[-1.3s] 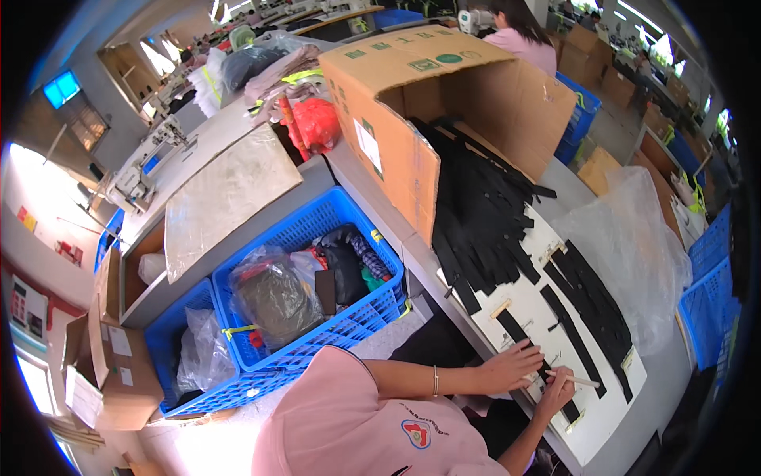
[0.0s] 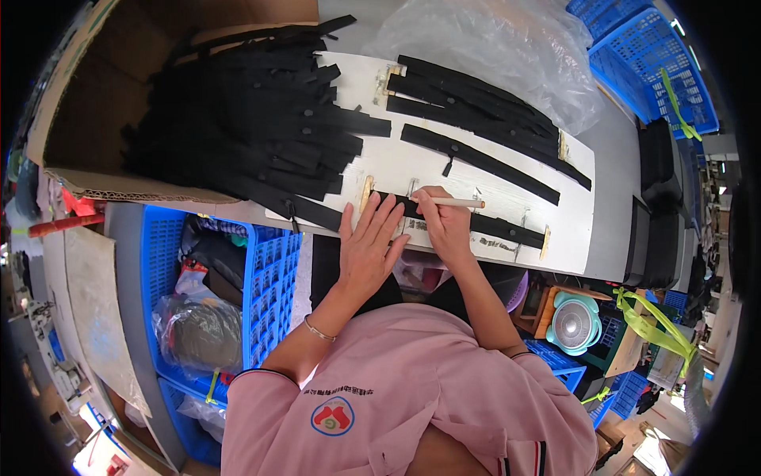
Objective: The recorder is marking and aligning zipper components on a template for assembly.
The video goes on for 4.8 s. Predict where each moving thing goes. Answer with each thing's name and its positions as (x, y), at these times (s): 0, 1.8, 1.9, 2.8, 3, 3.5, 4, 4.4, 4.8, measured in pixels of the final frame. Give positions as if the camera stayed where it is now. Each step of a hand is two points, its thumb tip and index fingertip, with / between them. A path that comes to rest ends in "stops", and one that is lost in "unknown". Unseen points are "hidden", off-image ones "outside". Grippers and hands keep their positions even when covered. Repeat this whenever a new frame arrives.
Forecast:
white marking pen: (448, 201) (480, 260) (479, 260) (527, 270) (531, 269) (458, 213) (445, 212) (445, 216) (438, 217)
black zipper: hidden (393, 208) (393, 209) (457, 220) stops
right hand: (422, 195)/(415, 199) (476, 241)/(487, 220) (472, 245)/(484, 224) (523, 254)/(533, 240) (528, 252)/(537, 238) (429, 203)/(421, 200) (420, 203)/(415, 200) (414, 212)/(412, 213) (411, 213)/(410, 217)

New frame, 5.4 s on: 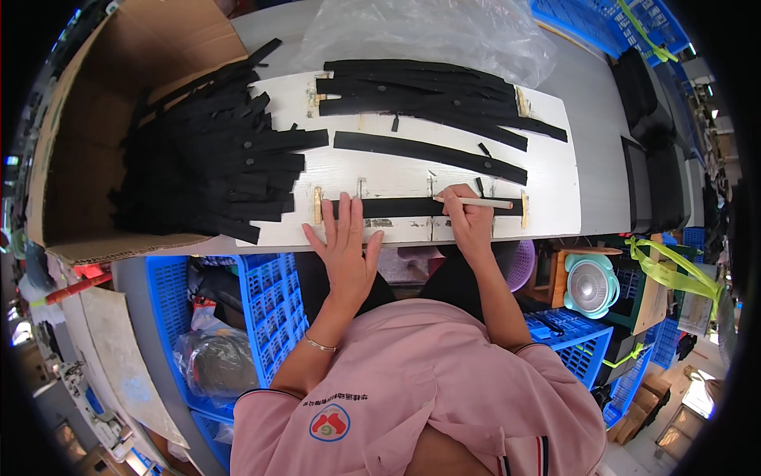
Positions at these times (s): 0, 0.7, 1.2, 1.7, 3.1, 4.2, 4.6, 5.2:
white marking pen: (474, 201) (469, 205) (510, 212) (524, 203) (522, 215) (531, 205) (522, 217) (512, 242)
black zipper: (423, 207) (423, 207) (423, 207) (425, 208) (424, 107) hidden hidden hidden
bunch of black zippers: (422, 86) (422, 86) (422, 86) (422, 86) (436, 69) (434, 61) stops
black zipper: hidden hidden hidden hidden hidden (232, 176) (347, 183) (420, 206)
left hand: (377, 233)/(358, 201) (425, 240)/(420, 209) (420, 240)/(418, 208) (468, 222)/(469, 204) (457, 113)/(454, 80) (283, 164)/(279, 153) (415, 202)/(416, 182) (415, 240)/(405, 199)
right hand: (447, 193)/(441, 197) (440, 201)/(438, 207) (482, 206)/(474, 213) (502, 194)/(493, 199) (500, 205)/(493, 212) (507, 195)/(500, 201) (505, 197)/(500, 190) (496, 232)/(507, 210)

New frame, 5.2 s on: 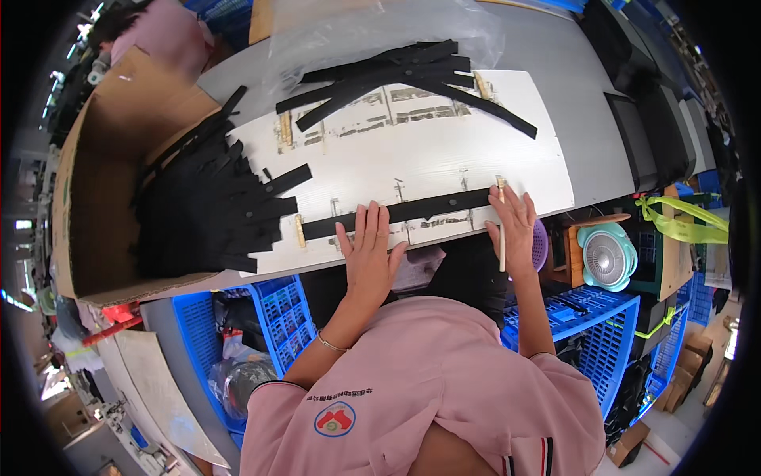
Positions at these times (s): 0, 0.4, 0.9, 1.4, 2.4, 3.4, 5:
white marking pen: (502, 230) (503, 230) (390, 207) (380, 209) (451, 195) (443, 202) (502, 197)
left hand: (402, 245)/(383, 209) (356, 253)/(328, 223) (363, 250)/(335, 221) unknown
right hand: (485, 223)/(490, 199) (493, 214)/(494, 195) (357, 210)/(353, 211) (353, 211)/(353, 210) (421, 193)/(418, 199) (414, 203)/(415, 211) (479, 193)/(475, 200)

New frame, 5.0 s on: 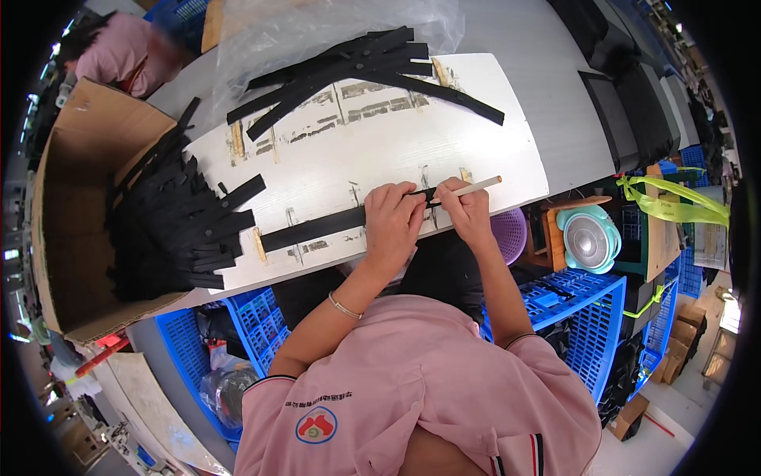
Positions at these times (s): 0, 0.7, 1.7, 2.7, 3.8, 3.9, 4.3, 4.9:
white marking pen: (467, 189) (491, 191) (476, 192) (442, 237) (439, 234) (399, 225) (343, 214) (341, 219)
black zipper: hidden (361, 193) (347, 147) stops
black zipper: hidden hidden hidden (334, 213) (355, 215) stops
right hand: (442, 188)/(439, 195) (463, 184)/(455, 194) (448, 178)/(441, 175) (431, 222)/(432, 204) (416, 207)/(411, 189) (368, 216)/(360, 205) (314, 219)/(312, 217) (313, 227)/(315, 230)

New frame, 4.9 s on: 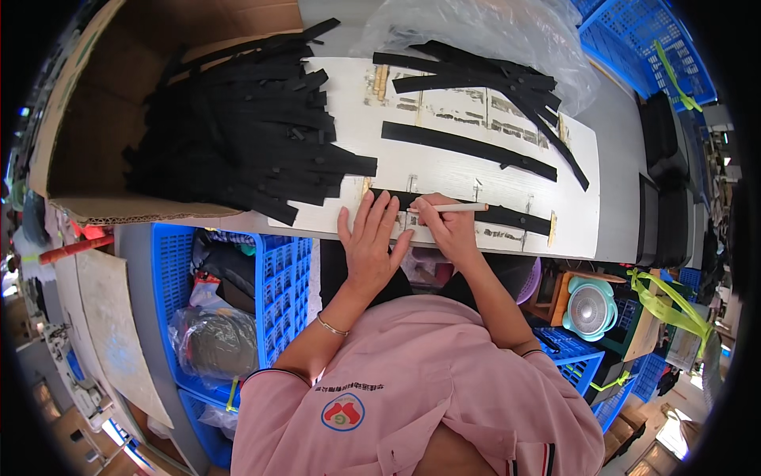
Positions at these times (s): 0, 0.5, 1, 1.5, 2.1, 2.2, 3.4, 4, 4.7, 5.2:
white marking pen: (449, 208) (495, 219) (507, 216) (506, 219) (555, 227) (559, 225) (546, 225) (552, 226) (560, 229) (555, 225)
black zipper: (463, 209) (460, 210) (461, 210) (458, 210) (458, 210) (457, 211) hidden (456, 209) (469, 152) (467, 151)
left hand: (406, 232)/(394, 202) (403, 234)/(391, 202) (427, 238)/(422, 203) (455, 238)/(456, 215) (448, 237)/(453, 215) (447, 237)/(453, 215) unknown
right hand: (420, 203)/(414, 207) (465, 207)/(458, 210) (486, 203)/(478, 206) (482, 207)/(476, 214) (526, 214)/(515, 220) (535, 211)/(523, 217) (530, 216)/(521, 222) (533, 218)/(524, 228) (544, 214)/(532, 220) (537, 211)/(526, 214)

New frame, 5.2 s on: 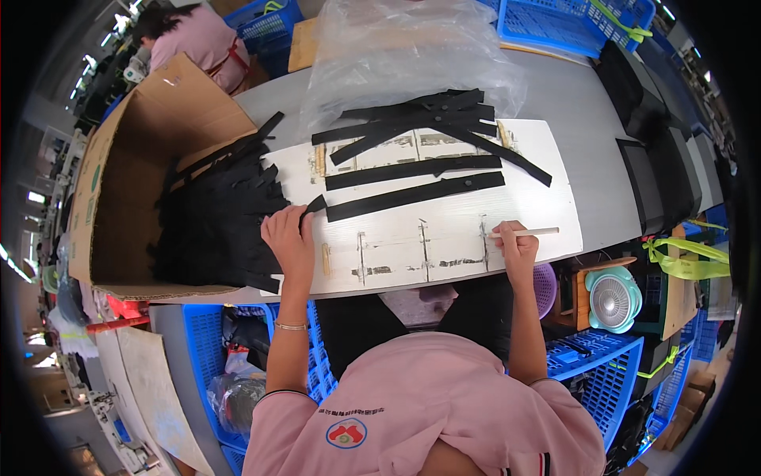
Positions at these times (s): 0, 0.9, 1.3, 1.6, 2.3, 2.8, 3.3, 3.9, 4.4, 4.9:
white marking pen: (526, 232) (514, 273) (513, 272) (442, 256) (404, 245) (403, 251) (470, 239) (465, 242) (464, 244) (474, 247)
black zipper: (256, 228) (423, 250) stops
left hand: (313, 219)/(307, 210) (419, 279)/(412, 248) (368, 283)/(350, 256) (370, 283)/(352, 256) unknown
right hand: (501, 225)/(493, 231) (503, 261)/(509, 241) (505, 255)/(506, 239) (415, 249)/(408, 243) (377, 247)/(375, 245) (373, 257)/(377, 261) (442, 235)/(438, 241) (439, 236)/(435, 241) (437, 241)/(436, 249) (446, 247)/(444, 256)

